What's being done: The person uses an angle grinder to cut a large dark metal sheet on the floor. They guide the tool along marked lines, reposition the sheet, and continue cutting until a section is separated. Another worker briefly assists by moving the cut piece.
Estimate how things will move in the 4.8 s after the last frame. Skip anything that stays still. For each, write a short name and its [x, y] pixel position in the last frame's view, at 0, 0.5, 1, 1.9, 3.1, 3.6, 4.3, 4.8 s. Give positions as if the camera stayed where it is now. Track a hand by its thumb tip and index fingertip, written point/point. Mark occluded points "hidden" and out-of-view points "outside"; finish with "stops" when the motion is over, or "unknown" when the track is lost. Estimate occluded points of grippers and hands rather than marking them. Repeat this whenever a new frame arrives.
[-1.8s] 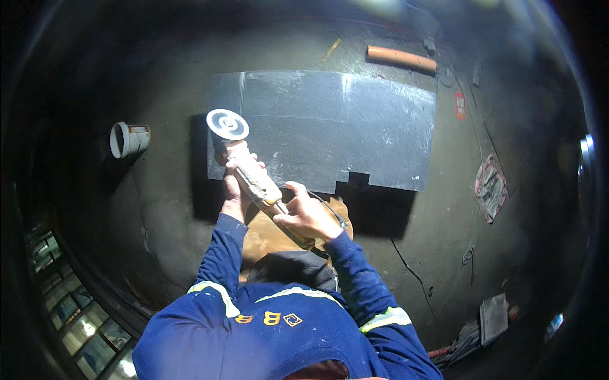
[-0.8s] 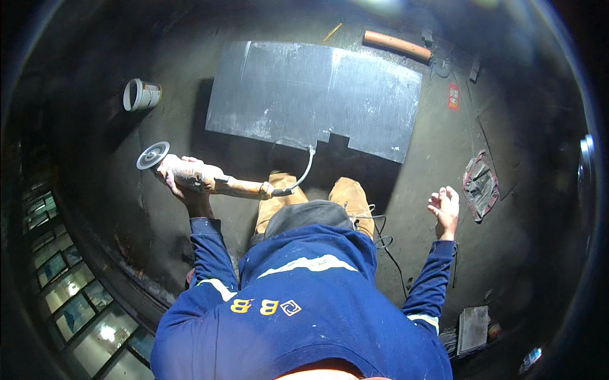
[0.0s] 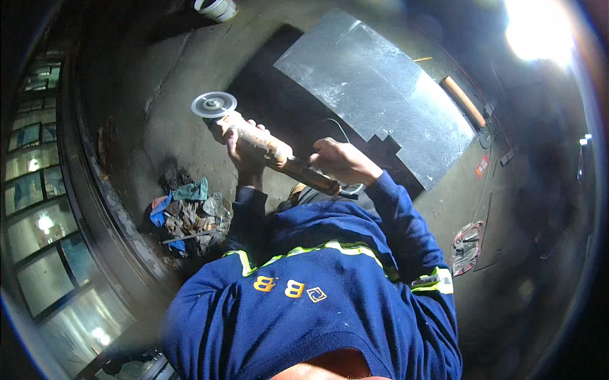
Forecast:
angle grinder with cutting disc: [264, 148] [253, 158] [249, 169] [250, 204] [247, 207] [194, 258] [177, 327] [55, 111]
left hand: [226, 133]/[244, 122] [226, 154]/[239, 141] [215, 169]/[224, 154] [222, 200]/[231, 190] [232, 210]/[238, 195] [168, 192]/[187, 169] [163, 141]/[177, 125] [139, 130]/[148, 132]
right hand: [313, 161]/[318, 151] [284, 176]/[286, 182] [300, 180]/[296, 173] [393, 165]/[398, 167] [301, 202]/[296, 192] [240, 244]/[236, 224] [235, 212]/[251, 189] [184, 62]/[188, 68]

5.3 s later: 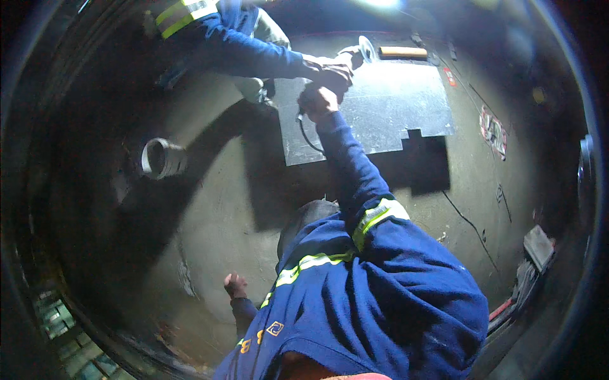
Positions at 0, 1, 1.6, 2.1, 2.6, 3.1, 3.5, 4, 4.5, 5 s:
angle grinder with cutting disc: [338, 73] [360, 80] stops
left hand: [230, 272]/[231, 273] [246, 216]/[237, 216] [231, 207]/[227, 207] [237, 219]/[235, 219] [247, 218]/[243, 218] [259, 238]/[259, 238] [255, 230]/[250, 232] [243, 225]/[242, 226] [259, 225]/[253, 222] [256, 238]/[250, 237]
right hand: [302, 97]/[304, 98] [418, 202]/[419, 204] [388, 238]/[388, 242] [386, 247]/[391, 247] [399, 261]/[399, 262] [415, 252]/[416, 254] [397, 255]/[398, 258] [382, 268]/[382, 268] [390, 262]/[390, 263] [394, 257]/[393, 260]

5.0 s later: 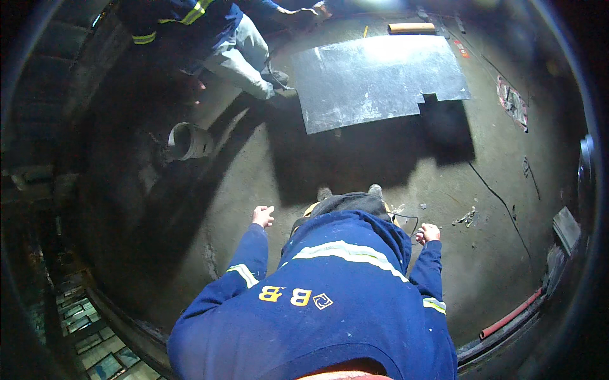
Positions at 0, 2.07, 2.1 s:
left hand: [273, 207]/[267, 207] [431, 88]/[425, 93] [429, 88]/[422, 93]
right hand: [422, 223]/[421, 226] [541, 151]/[541, 154] [541, 145]/[541, 147]

